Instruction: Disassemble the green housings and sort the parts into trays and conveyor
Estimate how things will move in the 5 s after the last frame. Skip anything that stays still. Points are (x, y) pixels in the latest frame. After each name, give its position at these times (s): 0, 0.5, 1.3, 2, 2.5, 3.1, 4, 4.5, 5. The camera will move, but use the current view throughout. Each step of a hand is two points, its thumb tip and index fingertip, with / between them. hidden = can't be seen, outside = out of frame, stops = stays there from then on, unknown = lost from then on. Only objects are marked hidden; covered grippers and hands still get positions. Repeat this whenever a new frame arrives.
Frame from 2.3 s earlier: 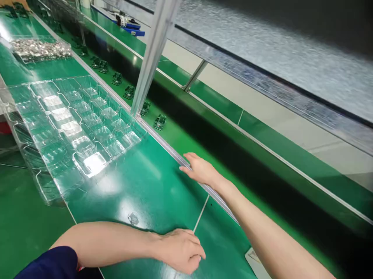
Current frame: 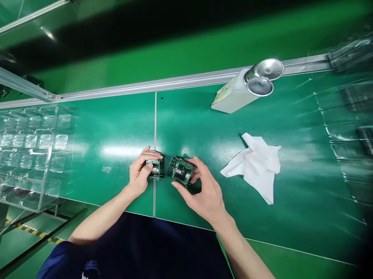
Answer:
green plastic housing: (181, 170) (180, 174) (186, 184) (173, 188) (170, 195) (178, 191) (177, 190) (178, 192) (185, 186)
green plastic housing: (154, 167) (156, 173) (156, 178) (151, 178) (151, 183) (155, 195) (152, 185) (154, 186) (157, 182)
left hand: (153, 162)/(159, 160) (154, 164)/(162, 165) (154, 186)/(149, 148) (151, 193)/(151, 160) (152, 199)/(154, 164) (161, 213)/(162, 171) (154, 202)/(149, 166) (157, 211)/(152, 165) (157, 189)/(155, 167)
right hand: (176, 178)/(192, 152) (175, 180)/(184, 158) (183, 191)/(189, 166) (168, 191)/(178, 168) (172, 197)/(174, 175) (170, 205)/(174, 168) (168, 198)/(179, 166) (167, 203)/(177, 169) (177, 192)/(185, 173)

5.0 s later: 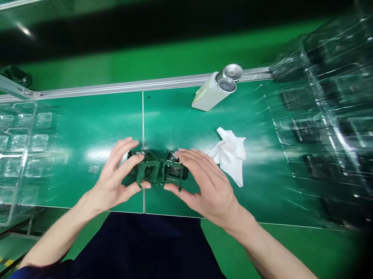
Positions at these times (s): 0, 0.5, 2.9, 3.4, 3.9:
green plastic housing: (174, 172) (203, 185) hidden hidden hidden
left hand: (148, 179)/(146, 157) (140, 179)/(152, 197) unknown
right hand: (167, 180)/(173, 160) (200, 213)/(194, 217) unknown

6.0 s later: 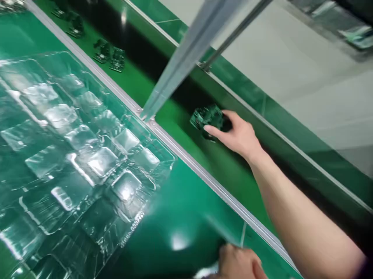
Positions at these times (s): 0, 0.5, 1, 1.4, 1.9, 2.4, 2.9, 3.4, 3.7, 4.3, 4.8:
green plastic housing: (217, 120) outside outside outside outside outside outside outside outside outside outside
green plastic housing: (200, 120) outside outside outside outside outside outside outside outside outside outside
right hand: (203, 125)/(215, 114) outside outside outside outside outside outside outside unknown

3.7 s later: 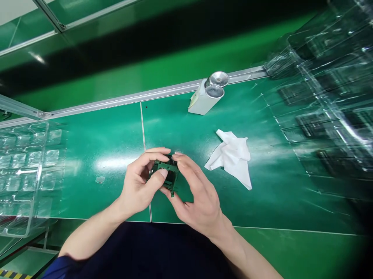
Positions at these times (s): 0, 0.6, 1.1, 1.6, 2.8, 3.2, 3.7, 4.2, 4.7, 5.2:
green plastic housing: (166, 175) (184, 168) (164, 171) (154, 175) (164, 178) (160, 179) (160, 182) (163, 180) (162, 182) (165, 183)
green plastic housing: (150, 168) (150, 168) (146, 169) (140, 173) (141, 177) (138, 179) (137, 181) (140, 182) (139, 181) (143, 183)
left hand: (166, 167)/(170, 160) (144, 174)/(139, 144) (149, 182)/(146, 156) (144, 188)/(142, 157) (144, 191)/(134, 160) (142, 194)/(130, 162) (141, 196)/(129, 163) (146, 198)/(134, 165) (144, 199)/(132, 165) (146, 196)/(138, 167)
right hand: (169, 181)/(177, 160) (180, 177)/(191, 151) (162, 178)/(163, 155) (158, 183)/(151, 159) (159, 191)/(165, 160) (157, 190)/(160, 161) (157, 192)/(158, 163) (160, 191)/(160, 161) (162, 194)/(162, 162) (162, 194)/(165, 162)

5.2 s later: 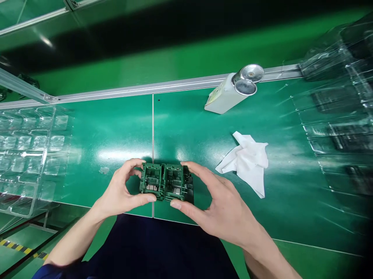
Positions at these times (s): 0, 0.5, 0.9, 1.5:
green plastic housing: (177, 183) (183, 178) (184, 185) (203, 165)
green plastic housing: (152, 180) (131, 170) (133, 170) (129, 152)
left hand: (155, 195)/(148, 163) (128, 180)/(133, 192) (131, 184)/(135, 203) (115, 142)/(136, 143)
right hand: (172, 194)/(178, 160) (177, 195)/(164, 207) (176, 212)/(170, 218) (229, 158)/(210, 154)

